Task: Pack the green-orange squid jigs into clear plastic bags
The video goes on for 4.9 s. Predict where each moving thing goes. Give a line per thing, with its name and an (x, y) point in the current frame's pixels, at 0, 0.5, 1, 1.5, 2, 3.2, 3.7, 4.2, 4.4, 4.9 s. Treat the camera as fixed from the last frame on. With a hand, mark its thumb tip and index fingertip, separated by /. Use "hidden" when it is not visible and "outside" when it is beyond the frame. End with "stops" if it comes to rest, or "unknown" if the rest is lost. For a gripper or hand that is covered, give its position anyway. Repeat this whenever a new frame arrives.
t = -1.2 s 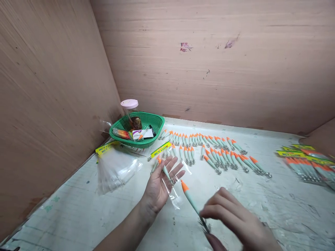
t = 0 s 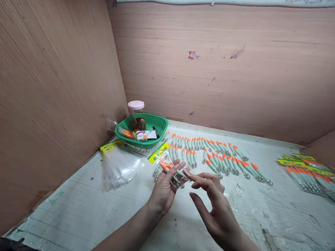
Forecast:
clear plastic bag with yellow header: (170, 168) (170, 168) (164, 164) (148, 156) (171, 172) (172, 171) (172, 171) (176, 177) stops
green-orange squid jig: (169, 174) (168, 173) (161, 168) (143, 157) (167, 171) (166, 171) (166, 171) (171, 176) (172, 176) (174, 180)
green-orange squid jig: (174, 171) (172, 170) (166, 166) (146, 154) (171, 169) (169, 168) (170, 169) (175, 173) (176, 174) (178, 177)
green-orange squid jig: hidden hidden hidden (163, 166) (201, 200) (174, 166) (174, 166) (178, 171) (180, 172) (182, 174)
green-orange squid jig: hidden hidden hidden hidden hidden hidden hidden (206, 199) (195, 180) (190, 172)
left hand: (176, 166)/(178, 161) (176, 166)/(181, 162) (168, 159)/(173, 154) (148, 150)/(151, 142) (174, 163)/(179, 161) (176, 166)/(179, 162) (176, 166)/(177, 159) (181, 170)/(183, 167) (183, 173)/(187, 171) (188, 177)/(185, 167)
right hand: (196, 192)/(191, 179) (191, 179)/(185, 176) (191, 175)/(183, 170) (163, 181)/(158, 179) (220, 219)/(211, 214) (172, 177)/(173, 162) (182, 183)/(181, 171) (221, 225)/(212, 215) (206, 198)/(200, 191) (210, 189)/(203, 182)

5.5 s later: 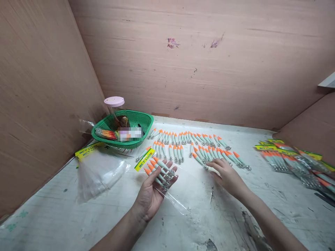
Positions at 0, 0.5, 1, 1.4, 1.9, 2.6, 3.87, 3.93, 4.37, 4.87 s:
clear plastic bag with yellow header: (157, 174) (160, 175) (161, 177) (162, 175) (166, 176) (172, 182) (181, 192) (181, 192) (179, 193) (180, 195)
green-orange squid jig: (154, 177) (156, 178) (156, 179) (157, 180) (161, 183) (166, 188) (175, 197) (175, 197) (173, 197) (173, 200)
green-orange squid jig: (158, 174) (159, 174) (160, 175) (161, 176) (165, 180) (170, 185) (179, 196) (179, 196) (177, 195) (177, 200)
green-orange squid jig: (160, 170) (162, 171) (163, 172) (165, 173) (168, 176) (174, 183) (183, 195) (183, 195) (180, 193) (181, 199)
green-orange squid jig: (163, 166) (166, 167) (167, 168) (168, 169) (172, 173) (178, 180) (187, 193) (187, 193) (185, 193) (185, 198)
green-orange squid jig: (199, 160) (198, 161) (195, 195) (181, 179) (180, 176) (183, 179) (192, 192) (192, 192) (190, 191) (190, 196)
left hand: (162, 167)/(164, 161) (165, 169)/(167, 163) (166, 171)/(167, 164) (168, 172)/(170, 164) (173, 176)/(176, 167) (180, 184)/(184, 181) (180, 226)/(172, 200) (178, 224)/(169, 200) (177, 223)/(165, 202) (174, 229)/(172, 201)
right hand: (211, 167)/(206, 166) (202, 170)/(197, 171) (214, 221)/(204, 214) (200, 196)/(191, 192) (199, 194)/(196, 197) (202, 200)/(193, 194) (199, 216)/(197, 221) (195, 222)/(192, 227) (181, 233)/(183, 241) (263, 201)/(261, 202)

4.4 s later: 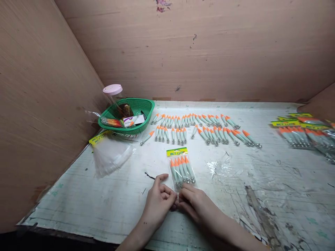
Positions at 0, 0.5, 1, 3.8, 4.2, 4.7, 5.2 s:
clear plastic bag with yellow header: hidden hidden hidden (117, 149) (176, 157) (180, 155) (176, 157)
green-orange squid jig: (252, 139) (252, 139) (252, 139) (252, 139) (252, 139) (255, 140) (200, 180)
left hand: (178, 194)/(168, 178) (175, 198)/(173, 177) (182, 187)/(188, 163) (133, 153)/(129, 155) (183, 164)/(180, 162) (183, 161)/(182, 156) (184, 161)/(182, 157)
right hand: (182, 201)/(182, 208) (268, 176)/(267, 177) (189, 186)/(192, 197) (210, 168)/(208, 170) (200, 167)/(198, 171) (260, 143)/(260, 146) (209, 196)/(200, 189)

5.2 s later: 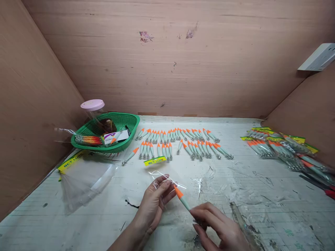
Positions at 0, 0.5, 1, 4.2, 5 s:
clear plastic bag with yellow header: (161, 178) (170, 178) (171, 178) (158, 183) (166, 184)
green-orange squid jig: (186, 204) (172, 188) (164, 191) hidden (176, 186)
left hand: (169, 183)/(167, 178) (169, 183)/(177, 177) (165, 181)/(174, 179) (167, 184)/(165, 178) (169, 183)/(178, 178)
right hand: (196, 224)/(186, 217) (186, 212)/(178, 201) (189, 225)/(175, 211) unknown

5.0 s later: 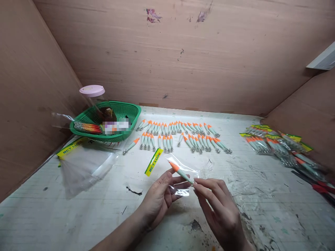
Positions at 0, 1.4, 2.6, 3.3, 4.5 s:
green-orange squid jig: (182, 174) (163, 179) (162, 178) (163, 180) (161, 178)
green-orange squid jig: (222, 145) (222, 145) hidden (167, 176) (165, 174)
green-orange squid jig: (214, 144) (214, 144) (214, 144) (214, 144) (173, 176)
left hand: (171, 172)/(179, 168) (166, 170)/(171, 164) (166, 169)/(173, 167) (166, 172)/(170, 164) (165, 170)/(169, 164)
right hand: (203, 193)/(193, 185) (232, 152)/(227, 152) unknown

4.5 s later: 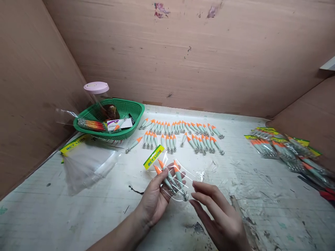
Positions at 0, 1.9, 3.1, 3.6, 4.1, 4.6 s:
green-orange squid jig: (164, 178) (162, 182) (160, 186) (159, 185) (163, 189) (163, 190)
green-orange squid jig: (169, 175) (166, 179) (164, 183) (163, 181) (166, 184) (167, 186)
green-orange squid jig: (180, 178) (169, 176) (167, 178) (167, 177) (171, 178) (171, 180)
green-orange squid jig: (218, 146) (188, 198) (171, 174) (171, 173) (176, 174) (176, 176)
left hand: (168, 170)/(173, 165) (169, 170)/(171, 166) (171, 173)/(172, 166) (169, 171)/(172, 165) (173, 175)/(177, 168) (174, 176)/(177, 168)
right hand: (196, 202)/(191, 196) (207, 227)/(196, 217) (193, 193)/(187, 191) (195, 205)/(186, 194) (196, 196)/(192, 189) (194, 195)/(192, 189)

